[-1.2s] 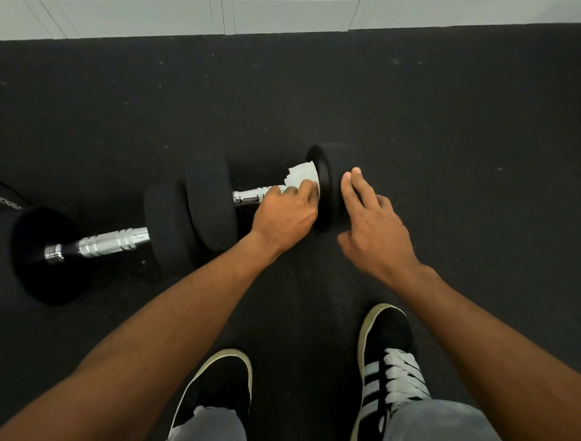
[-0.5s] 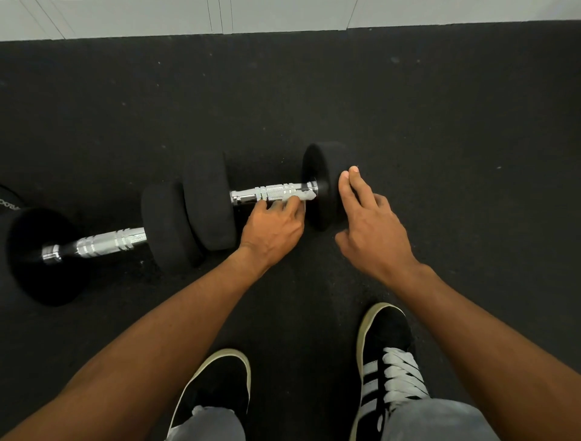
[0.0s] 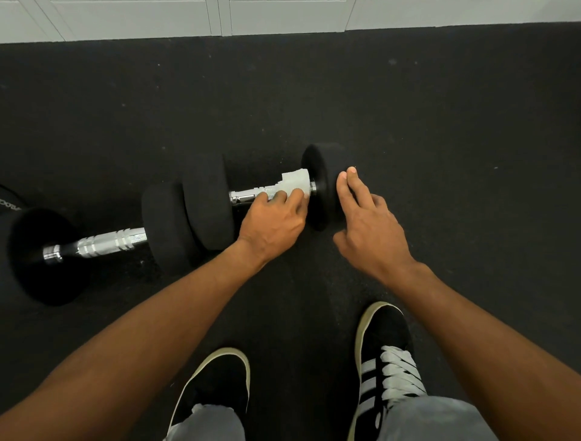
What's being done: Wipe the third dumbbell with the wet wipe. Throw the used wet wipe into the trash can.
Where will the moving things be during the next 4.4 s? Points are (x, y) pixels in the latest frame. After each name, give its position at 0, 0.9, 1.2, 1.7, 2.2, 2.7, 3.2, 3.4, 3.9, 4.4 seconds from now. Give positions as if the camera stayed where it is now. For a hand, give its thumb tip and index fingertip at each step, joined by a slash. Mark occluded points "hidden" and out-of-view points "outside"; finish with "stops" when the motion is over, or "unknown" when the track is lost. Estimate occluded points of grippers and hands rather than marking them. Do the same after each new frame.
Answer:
white wet wipe: (294, 183) (309, 184) (312, 180) (313, 164) (255, 62) hidden hidden hidden hidden hidden
left hand: (296, 209)/(298, 199) (297, 174)/(305, 170) (292, 173)/(313, 168) (308, 137)/(314, 149) (175, 50)/(221, 37) unknown
right hand: (340, 230)/(344, 172) (340, 228)/(344, 169) (332, 184)/(341, 145) (332, 153)/(322, 151) (322, 41)/(310, 9) unknown

